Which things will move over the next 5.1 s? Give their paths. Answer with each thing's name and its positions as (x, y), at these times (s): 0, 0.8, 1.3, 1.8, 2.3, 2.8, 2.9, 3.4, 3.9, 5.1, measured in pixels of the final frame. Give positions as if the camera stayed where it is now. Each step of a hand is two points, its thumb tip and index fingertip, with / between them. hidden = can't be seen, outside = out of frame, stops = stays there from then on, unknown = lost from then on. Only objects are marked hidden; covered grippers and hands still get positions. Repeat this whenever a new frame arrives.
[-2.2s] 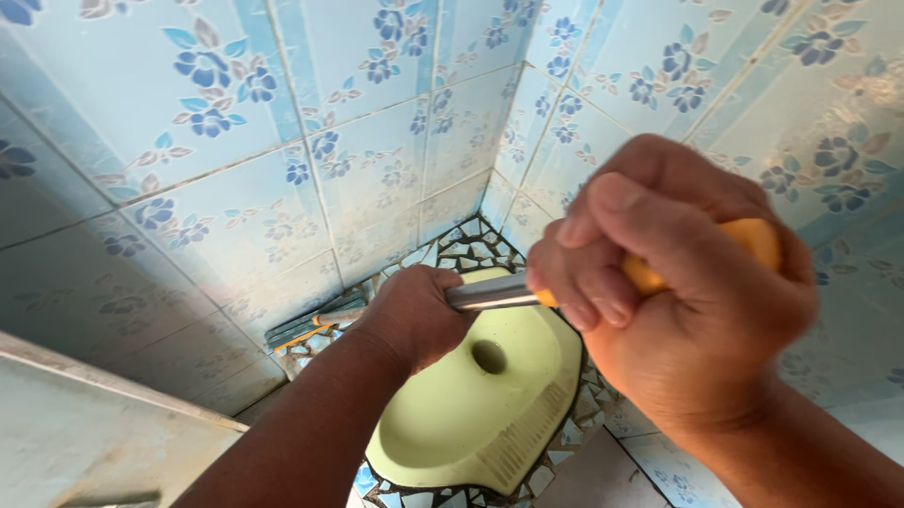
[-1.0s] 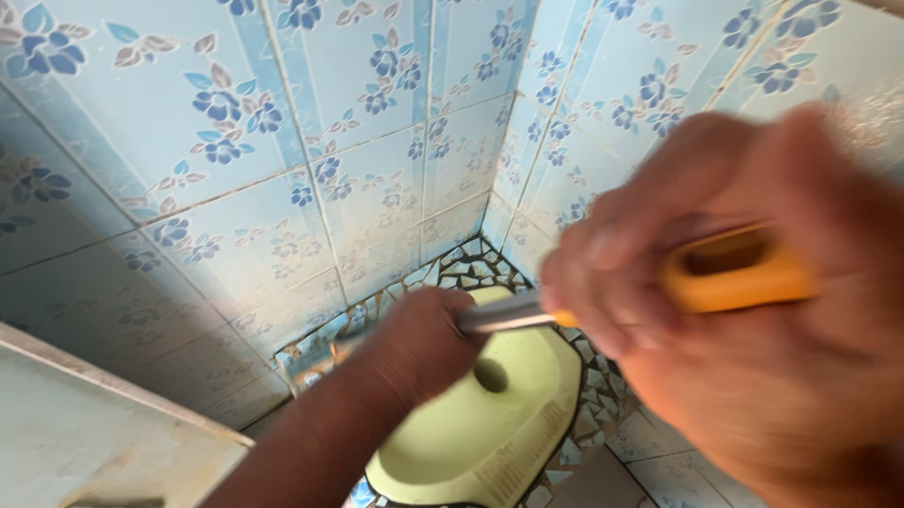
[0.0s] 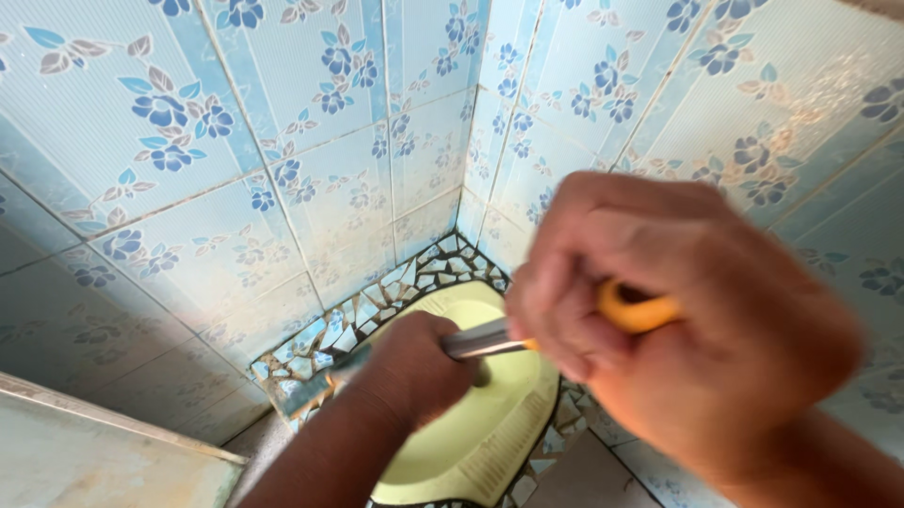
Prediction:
long-handled scrub brush with metal pole and orange grip: (468, 343) (435, 292) (452, 299) (496, 310) (543, 323) (359, 319) (369, 313) (452, 325) (564, 339) (407, 297)
left hand: (468, 360)/(467, 366) (462, 307)/(453, 305) (473, 317)/(457, 326) (507, 339)/(485, 343) (561, 347)/(534, 372) (399, 333)/(393, 341) (410, 330)/(399, 341) (453, 344)/(449, 350) (569, 384)/(546, 395) (437, 320)/(422, 321)
right hand: (621, 229)/(566, 284) (539, 218)/(491, 228) (565, 222)/(527, 226) (624, 237)/(590, 257) (786, 70)/(715, 179) (405, 202)/(396, 274) (439, 190)/(424, 255) (579, 253)/(569, 315) (834, 40)/(722, 162) (480, 169)/(470, 242)

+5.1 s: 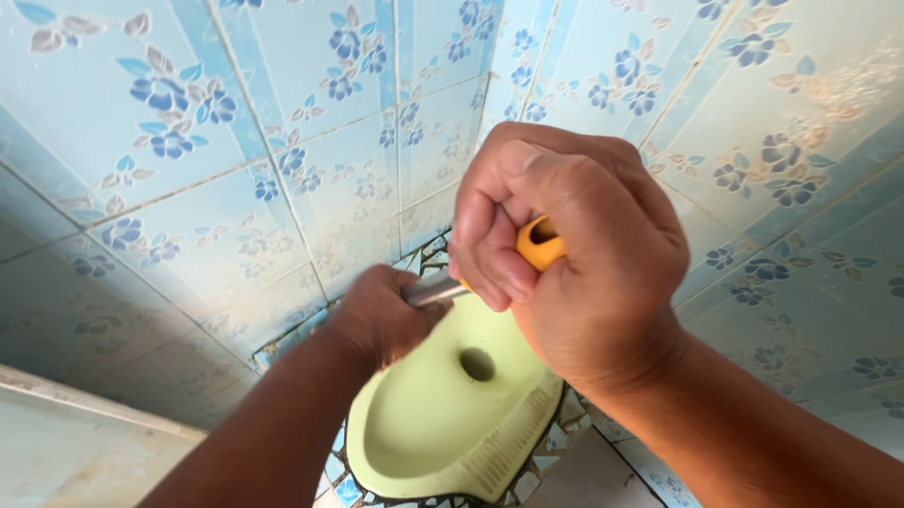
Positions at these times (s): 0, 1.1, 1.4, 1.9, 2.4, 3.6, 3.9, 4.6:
long-handled scrub brush with metal pole and orange grip: (425, 291) (372, 272) (378, 274) (491, 318) (450, 275) (455, 295) (505, 284) (394, 247)
left hand: (450, 314)/(435, 314) (413, 292)/(410, 292) (414, 297)/(410, 306) (499, 340)/(488, 348) (475, 298)/(470, 307) (472, 320)/(460, 330) (519, 328)/(491, 348) (429, 268)/(420, 291)
right hand: (525, 153)/(509, 234) (424, 124)/(376, 152) (454, 111)/(428, 198) (647, 195)/(604, 239) (603, 103)/(546, 158) (540, 151)/(528, 199) outside/(626, 114) outside/(441, 135)

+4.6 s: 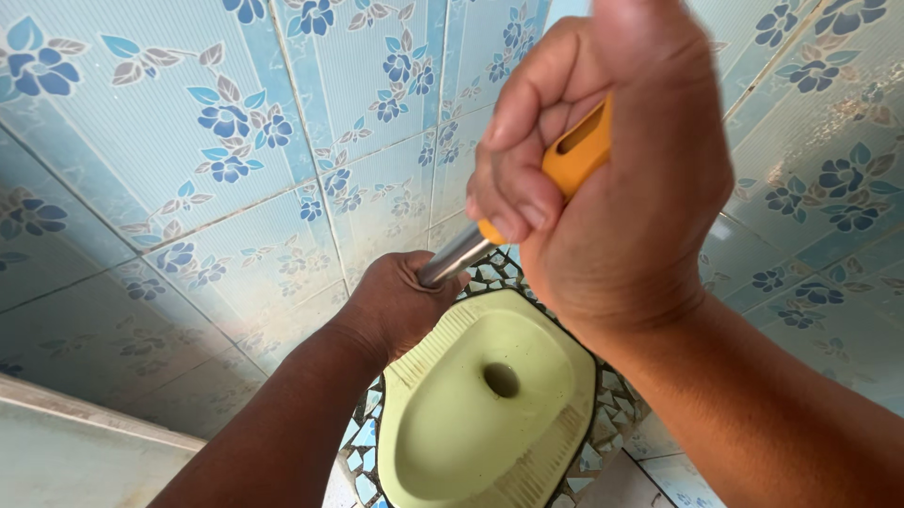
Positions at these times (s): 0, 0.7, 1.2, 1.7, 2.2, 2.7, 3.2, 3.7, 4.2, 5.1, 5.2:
long-handled scrub brush with metal pole and orange grip: (445, 262) (540, 331) (547, 315) (437, 277) (467, 324) (648, 341) (462, 294) (482, 305) (633, 331) (447, 314) (451, 319)
left hand: (467, 279)/(457, 302) (528, 350)/(512, 361) (543, 342)/(520, 354) (456, 293)/(448, 303) (472, 338)/(459, 340) (618, 375)/(595, 385) (476, 319)/(462, 316) (470, 320)/(469, 325) (602, 369)/(586, 376) (451, 326)/(440, 337) (454, 328)/(448, 337)
right hand: outside/(529, 156) (737, 198)/(722, 275) outside/(764, 161) (573, 143)/(523, 218) (596, 220)/(581, 297) outside/(880, 158) (613, 196)/(589, 277) (646, 220)/(621, 305) outside/(843, 150) (550, 233)/(568, 306) (560, 248)/(579, 318)

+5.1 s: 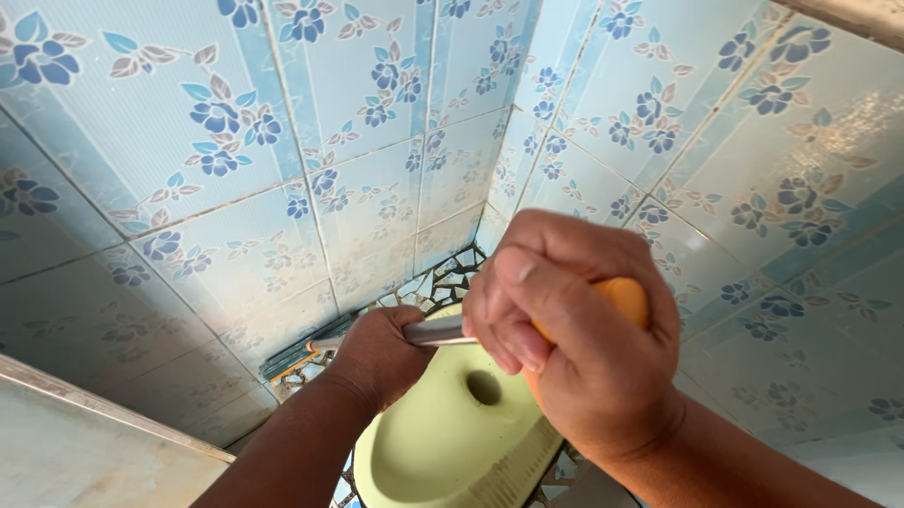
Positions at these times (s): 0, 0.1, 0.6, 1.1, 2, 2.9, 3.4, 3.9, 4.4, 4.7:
long-handled scrub brush with metal pole and orange grip: (428, 332) (431, 337) (572, 366) (438, 328) (539, 355) (424, 342) (468, 362) (533, 346) (413, 356) (430, 365)
left hand: (434, 344)/(422, 355) (436, 346)/(430, 356) (563, 412)/(540, 417) (458, 351)/(442, 347) (541, 377)/(523, 384) (437, 352)/(421, 366) (470, 376)/(460, 385) (551, 382)/(536, 387) (425, 368)/(414, 373) (445, 383)/(425, 385)
right hand: (523, 256)/(538, 326) (532, 271)/(549, 338) (845, 101)/(732, 234) (511, 237)/(503, 317) (746, 207)/(706, 303) (564, 229)/(514, 304) (611, 298)/(628, 371) (854, 3)/(703, 196) (517, 303)/(509, 377) (547, 320)/(537, 389)

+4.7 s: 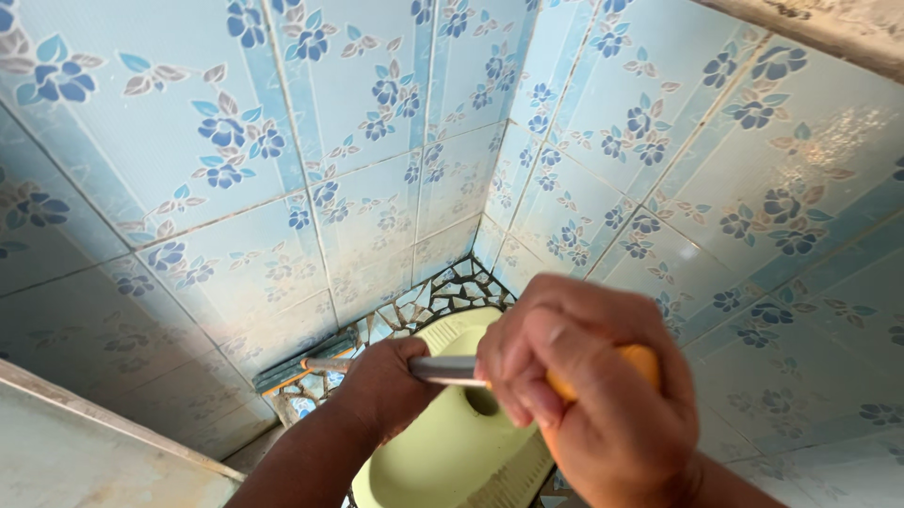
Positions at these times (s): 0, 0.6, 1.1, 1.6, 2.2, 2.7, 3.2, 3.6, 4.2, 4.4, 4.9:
long-handled scrub brush with metal pole and orange grip: (435, 368) (563, 354) (406, 281) (375, 317) (477, 344) (393, 314) (392, 302) (416, 338) (414, 299) (374, 298) (377, 291)
left hand: (449, 385)/(429, 387) (574, 389)/(537, 412) (435, 291)/(427, 299) (432, 323)/(424, 321) (513, 369)/(479, 408) (433, 326)/(422, 323) (421, 316)/(413, 328) (451, 343)/(443, 357) (442, 313)/(432, 321) (404, 304)/(401, 311) (409, 302)/(403, 313)
right hand: (556, 325)/(546, 394) (828, 66)/(730, 220) (485, 108)/(427, 187) (377, 179)/(371, 264) (534, 32)/(495, 168) (371, 205)/(417, 277) (389, 176)/(409, 254) (394, 258)/(424, 319) (442, 155)/(470, 244) (325, 190)/(388, 270) (346, 176)/(383, 248)

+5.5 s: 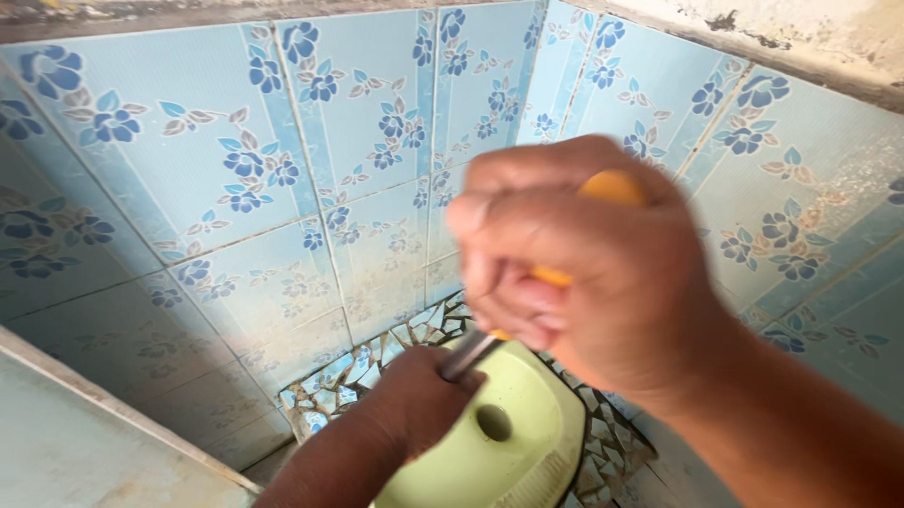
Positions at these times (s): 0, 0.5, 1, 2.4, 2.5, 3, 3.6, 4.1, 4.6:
long-handled scrub brush with metal pole and orange grip: (463, 357) (452, 327) (425, 319) (410, 341) (412, 343) (425, 357) (490, 345) (416, 321) (437, 343)
left hand: (483, 382)/(468, 401) (478, 353)/(462, 361) (453, 332)/(448, 338) (445, 360)/(435, 358) (443, 362)/(432, 365) (449, 371)/(435, 383) (520, 383)/(498, 404) (441, 342)/(431, 355) (450, 363)/(440, 374)
right hand: (467, 234)/(479, 291) (507, 154)/(478, 265) (445, 188)/(452, 279) (432, 252)/(452, 317) (447, 256)/(458, 317) (458, 272)/(472, 333) (643, 25)/(532, 176) (497, 169)/(452, 241) (521, 226)/(498, 298)

